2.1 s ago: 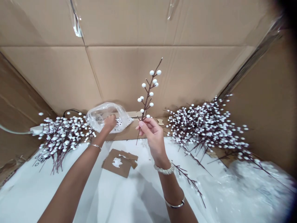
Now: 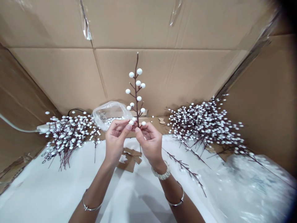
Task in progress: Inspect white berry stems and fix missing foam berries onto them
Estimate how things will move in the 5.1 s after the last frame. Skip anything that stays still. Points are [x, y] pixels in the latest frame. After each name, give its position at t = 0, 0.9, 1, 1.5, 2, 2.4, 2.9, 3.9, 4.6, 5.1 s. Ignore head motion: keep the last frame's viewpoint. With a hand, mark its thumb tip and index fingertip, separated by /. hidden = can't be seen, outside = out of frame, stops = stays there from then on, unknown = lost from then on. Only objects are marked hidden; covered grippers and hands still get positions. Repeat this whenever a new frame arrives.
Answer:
brown stem with white berries: [136, 99] [134, 96] [139, 97] [148, 99] [166, 108] [167, 105] [159, 110] [110, 132] [117, 134] [126, 135]
white foam berry: [131, 123] [131, 123] [133, 120] [139, 120] hidden hidden hidden hidden hidden hidden
white foam berry: hidden hidden hidden hidden hidden hidden hidden [95, 131] [106, 127] [116, 127]
left hand: [131, 125]/[128, 122] [132, 125]/[129, 123] [130, 124]/[129, 117] [139, 133]/[139, 133] [128, 124]/[130, 127] [122, 121]/[120, 119] [123, 116]/[121, 116] [94, 133]/[97, 128] [104, 129]/[106, 124] [115, 129]/[114, 126]
right hand: [136, 129]/[136, 131] [135, 127]/[135, 128] [137, 125]/[136, 127] [151, 120]/[146, 116] [157, 116]/[157, 116] [158, 115]/[159, 116] [155, 115]/[153, 116] [105, 135]/[106, 133] [111, 137]/[119, 139] [119, 137]/[124, 138]

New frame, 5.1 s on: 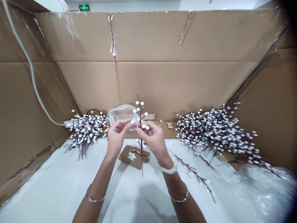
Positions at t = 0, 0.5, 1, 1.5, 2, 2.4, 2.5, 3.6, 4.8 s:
brown stem with white berries: [141, 128] [142, 129] [140, 129] [148, 121] [155, 122] [165, 125] [166, 125] [143, 131] [145, 132]
white foam berry: hidden hidden hidden hidden hidden hidden hidden [128, 115] [136, 118]
left hand: [132, 123]/[131, 121] [134, 124]/[133, 121] [134, 124]/[133, 122] [145, 144]/[145, 154] [146, 142]/[145, 150] [133, 118]/[132, 120] [135, 116]/[134, 116] [129, 115]/[127, 110] [137, 121]/[134, 116]
right hand: [136, 128]/[139, 130] [137, 128]/[140, 130] [136, 127]/[137, 129] [146, 119]/[144, 118] [162, 113]/[160, 113] [170, 112]/[169, 111] [170, 112]/[168, 112] [140, 122]/[140, 123] [141, 124]/[143, 127]

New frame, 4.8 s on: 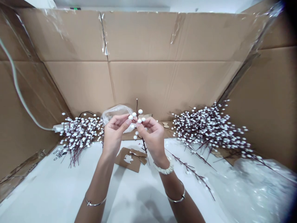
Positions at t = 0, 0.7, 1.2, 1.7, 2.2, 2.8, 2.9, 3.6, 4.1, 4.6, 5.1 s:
brown stem with white berries: [141, 131] [141, 131] [142, 130] [148, 131] [164, 128] [167, 127] [167, 127] [166, 129] [149, 142] [142, 144] [145, 146]
white foam berry: hidden hidden hidden hidden hidden hidden hidden hidden [125, 113] [131, 117] [133, 118]
left hand: [131, 120]/[129, 115] [132, 121]/[130, 117] [143, 131]/[142, 127] [146, 134]/[148, 132] [125, 120]/[123, 118] unknown
right hand: [136, 123]/[138, 126] [136, 122]/[138, 124] [140, 118]/[138, 119] [153, 113]/[150, 114] [166, 111]/[164, 114] [169, 111]/[167, 115] [168, 110]/[167, 115] [167, 110]/[164, 117] [143, 119]/[143, 129] [136, 125]/[137, 135] [137, 124]/[139, 133]

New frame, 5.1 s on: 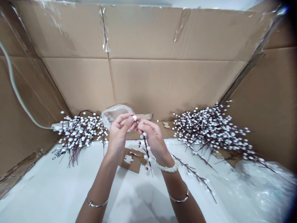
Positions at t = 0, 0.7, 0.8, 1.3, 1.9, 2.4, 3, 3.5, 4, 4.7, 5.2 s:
brown stem with white berries: [147, 147] [147, 148] [146, 147] [141, 143] [153, 133] [151, 137] [81, 113] [82, 127] hidden hidden hidden
brown stem with white berries: [192, 170] [192, 170] [192, 170] [192, 170] [192, 170] [192, 170] [192, 170] [192, 170] [183, 164] [129, 122] [102, 100]
white foam berry: [135, 118] [135, 118] [135, 118] [135, 119] [167, 105] [169, 105] [89, 94] hidden hidden hidden hidden
left hand: [133, 117]/[133, 116] [135, 118]/[133, 118] [136, 119]/[133, 118] [135, 119]/[132, 118] [150, 142]/[152, 127] [146, 141]/[147, 145] [81, 117]/[81, 118] [88, 116]/[86, 117] [130, 131]/[131, 129] [137, 123]/[144, 125] [122, 117]/[125, 118]
right hand: [139, 124]/[140, 134] [140, 122]/[136, 131] [139, 122]/[135, 130] [139, 122]/[135, 130] [167, 111]/[164, 119] [169, 108]/[167, 115] [160, 113]/[154, 108] [168, 112]/[169, 110] [168, 149]/[170, 150] [147, 130]/[145, 127] [143, 142]/[144, 143]

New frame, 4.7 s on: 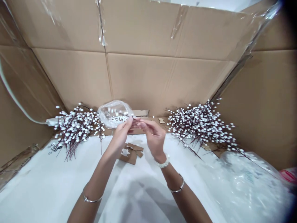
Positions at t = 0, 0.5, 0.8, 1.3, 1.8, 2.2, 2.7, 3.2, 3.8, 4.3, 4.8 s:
brown stem with white berries: [126, 116] [99, 97] [99, 97] [102, 99] [104, 99] [108, 101] [109, 101] [108, 102] [114, 98] [130, 100] [132, 99]
small cardboard glue strip: [135, 147] [135, 147] [135, 147] [134, 147] [135, 140] [133, 145] [132, 146] [132, 147] [137, 124] [139, 113] [140, 112]
left hand: [134, 118]/[141, 120] [119, 112]/[122, 113] [115, 111]/[119, 112] [118, 112]/[121, 112] [118, 112]/[121, 113] [120, 112]/[122, 113] [121, 113]/[124, 113] [121, 112]/[123, 113] [119, 113]/[122, 114] [126, 117]/[129, 119] [127, 117]/[130, 119]
right hand: [143, 124]/[141, 122] [139, 136]/[140, 137] [140, 154]/[141, 149] [142, 154]/[141, 149] [140, 147]/[141, 144] [141, 147]/[140, 147] [141, 148]/[140, 147] [142, 149]/[141, 148] [141, 130]/[143, 130] [143, 122]/[144, 121] [143, 121]/[145, 121]

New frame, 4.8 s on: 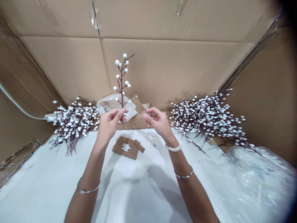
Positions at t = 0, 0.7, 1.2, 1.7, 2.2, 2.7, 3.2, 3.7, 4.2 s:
brown stem with white berries: [122, 85] [123, 86] [124, 87] [135, 95] [136, 95] [136, 95] [136, 95] [139, 96] [141, 97]
small cardboard glue strip: [138, 105] [138, 105] [145, 100] [152, 96] [151, 97] [151, 97] [153, 96] [164, 92] [162, 92]
left hand: [125, 110]/[128, 113] [125, 111]/[127, 116] [125, 111]/[126, 119] [132, 116]/[131, 120] [132, 116]/[131, 120] [132, 116]/[131, 120] [131, 115]/[130, 119] [129, 115]/[130, 120] [132, 116]/[131, 122]
right hand: [143, 115]/[145, 115] [144, 115]/[145, 115] [149, 111]/[151, 111] [155, 107]/[157, 108] [155, 107]/[156, 108] [155, 107]/[156, 108] [156, 107]/[158, 108] [165, 103]/[166, 104] [164, 104]/[165, 105]

